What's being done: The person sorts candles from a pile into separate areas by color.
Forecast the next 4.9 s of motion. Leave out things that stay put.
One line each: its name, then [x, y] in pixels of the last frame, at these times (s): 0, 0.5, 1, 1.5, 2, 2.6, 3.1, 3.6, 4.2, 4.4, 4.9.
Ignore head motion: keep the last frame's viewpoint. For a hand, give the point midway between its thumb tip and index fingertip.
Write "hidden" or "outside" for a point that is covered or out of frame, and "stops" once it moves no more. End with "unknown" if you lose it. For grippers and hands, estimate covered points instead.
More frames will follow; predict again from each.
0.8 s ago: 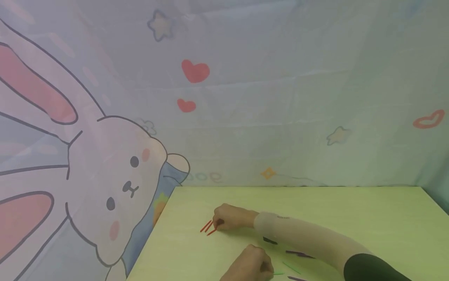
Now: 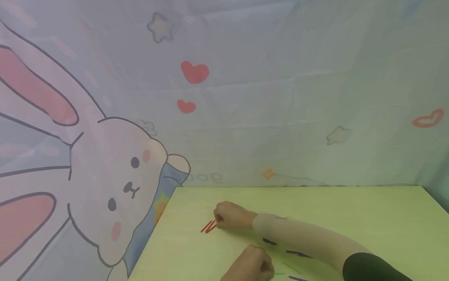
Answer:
green candle: [278, 274] [278, 273] [278, 275] [276, 279] [275, 278] [276, 279] [276, 278] [274, 263] [279, 231] [280, 225] [275, 217]
left hand: [266, 265] [268, 266] [267, 267] [266, 271] [266, 270] [267, 270] [267, 270] [264, 254] [271, 225] [271, 220] [268, 210]
right hand: [218, 219] [231, 209] [264, 202] [291, 219] [292, 261] [291, 266] [294, 266] stops

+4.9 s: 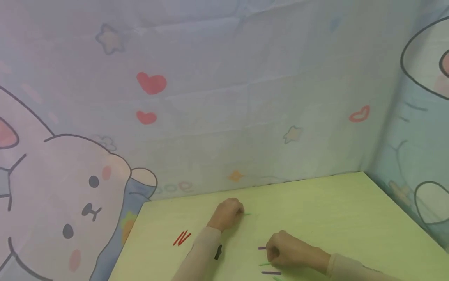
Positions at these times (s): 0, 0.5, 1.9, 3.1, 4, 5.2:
left hand: [240, 208] [240, 204] [239, 203] [246, 210] [256, 253] [248, 264]

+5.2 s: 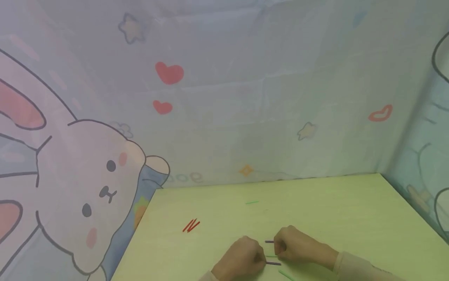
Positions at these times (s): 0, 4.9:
green candle: [272, 256] [250, 209]
right hand: [274, 249] [252, 201]

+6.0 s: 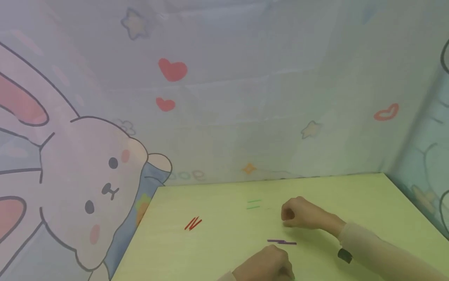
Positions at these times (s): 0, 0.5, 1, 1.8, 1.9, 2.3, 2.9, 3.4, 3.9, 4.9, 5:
green candle: hidden [296, 280] [296, 280] [290, 267] [287, 258] [270, 217] [256, 194] [257, 201] stops
left hand: [284, 272] [284, 270] [281, 270] [277, 259] [276, 250] [263, 212] [251, 192] [251, 197] stops
right hand: [279, 218] [285, 236] [286, 238] stops

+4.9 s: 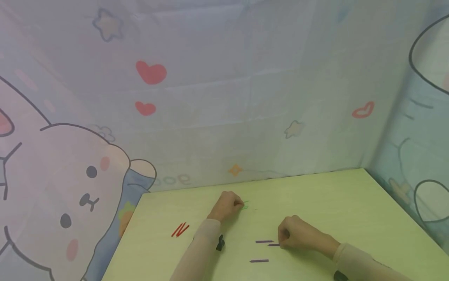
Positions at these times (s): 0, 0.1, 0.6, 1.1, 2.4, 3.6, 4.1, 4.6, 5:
purple candle: [275, 245] [275, 245] [275, 245] [275, 245] [274, 245] [282, 212] [301, 202] [306, 207] [306, 207]
left hand: [240, 201] [241, 201] [243, 202] [249, 219] [261, 252] stops
right hand: [276, 238] [276, 238] [276, 239] [276, 238] [276, 239] [282, 210] [299, 203] [306, 208] [306, 207]

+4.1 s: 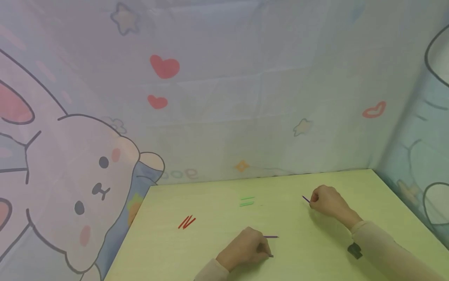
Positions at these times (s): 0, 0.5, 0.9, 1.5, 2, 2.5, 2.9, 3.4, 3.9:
purple candle: [307, 200] [312, 205] stops
right hand: [305, 201] [312, 206] [312, 206] [311, 207] [310, 209] [296, 198] [281, 207] [270, 227] [270, 231]

